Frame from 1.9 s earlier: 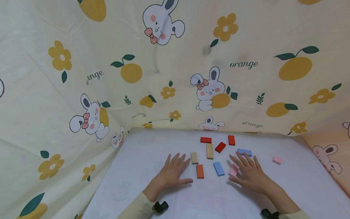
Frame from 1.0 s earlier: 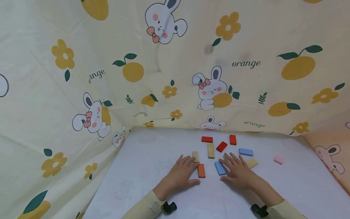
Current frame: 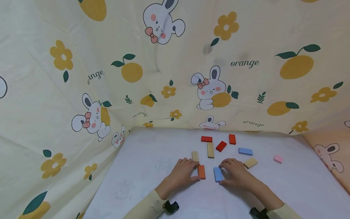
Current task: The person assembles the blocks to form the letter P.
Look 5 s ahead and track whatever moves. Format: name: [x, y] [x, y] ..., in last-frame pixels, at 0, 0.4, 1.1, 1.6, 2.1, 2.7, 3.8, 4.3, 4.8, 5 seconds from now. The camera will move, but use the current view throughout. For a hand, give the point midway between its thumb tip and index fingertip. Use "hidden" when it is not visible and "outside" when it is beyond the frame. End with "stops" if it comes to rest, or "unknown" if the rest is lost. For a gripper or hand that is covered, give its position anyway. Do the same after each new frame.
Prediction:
light blue block: [218, 174] [214, 182] [206, 198] [205, 204] [205, 205] stops
orange block: [201, 172] [201, 174] [201, 176] [203, 182] [203, 184] [204, 187] stops
left hand: [203, 171] [203, 174] [203, 177] [205, 182] [205, 182] [205, 186] [205, 188] [205, 188] [207, 193] [208, 194]
right hand: [221, 176] [217, 183] [210, 200] [208, 206] [210, 207] [210, 206] [210, 207] [213, 179] [207, 165] [205, 161]

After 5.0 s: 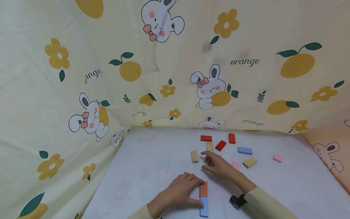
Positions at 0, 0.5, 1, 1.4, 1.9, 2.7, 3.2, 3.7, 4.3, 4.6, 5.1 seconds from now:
plain wooden block: [195, 156] [195, 156] [194, 156] [194, 156] [194, 156] [198, 161] [202, 167] [203, 172] [203, 174] stops
right hand: [204, 161] [200, 155] [200, 156] [200, 158] [199, 158] [203, 161] [207, 168] [209, 173] stops

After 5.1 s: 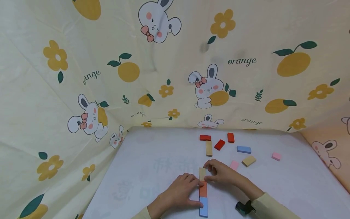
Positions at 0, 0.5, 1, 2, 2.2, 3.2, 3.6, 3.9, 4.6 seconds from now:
red block: [220, 145] [220, 145] [220, 145] [219, 145] [220, 144] [217, 147] [210, 151] [205, 156] [203, 161]
left hand: [207, 195] [206, 187] stops
right hand: [207, 174] [211, 166] [220, 151] [224, 146] [224, 146] [220, 148] [214, 152] [209, 156] [207, 161]

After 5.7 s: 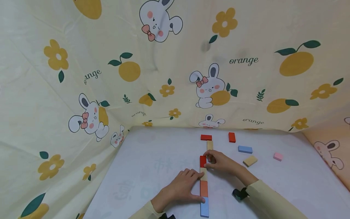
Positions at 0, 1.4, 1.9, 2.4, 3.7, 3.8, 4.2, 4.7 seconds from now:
long plain wooden block: [210, 145] [210, 148] [210, 148] [210, 148] [204, 148] stops
left hand: [208, 186] [208, 177] stops
right hand: [207, 162] [214, 148] [215, 149] [214, 149] [208, 148] stops

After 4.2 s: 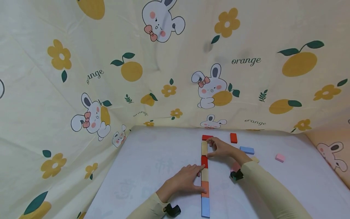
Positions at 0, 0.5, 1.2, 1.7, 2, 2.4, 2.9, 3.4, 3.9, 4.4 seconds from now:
red block: [207, 137] [207, 137] [207, 137] [207, 137] [207, 137] [208, 138] [210, 138] [215, 139] [214, 144] [213, 144]
right hand: [209, 149] [209, 149] [208, 148] [212, 143] [214, 140] [212, 139] [215, 140] [222, 141] [220, 144] [219, 145]

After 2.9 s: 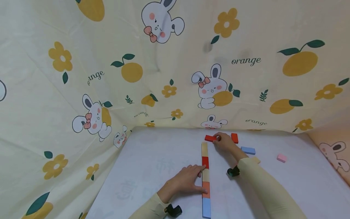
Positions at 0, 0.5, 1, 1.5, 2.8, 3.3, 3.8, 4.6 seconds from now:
right hand: [216, 140] [223, 141] [221, 145] [220, 145] [219, 145] [222, 142] [235, 137] [238, 140]

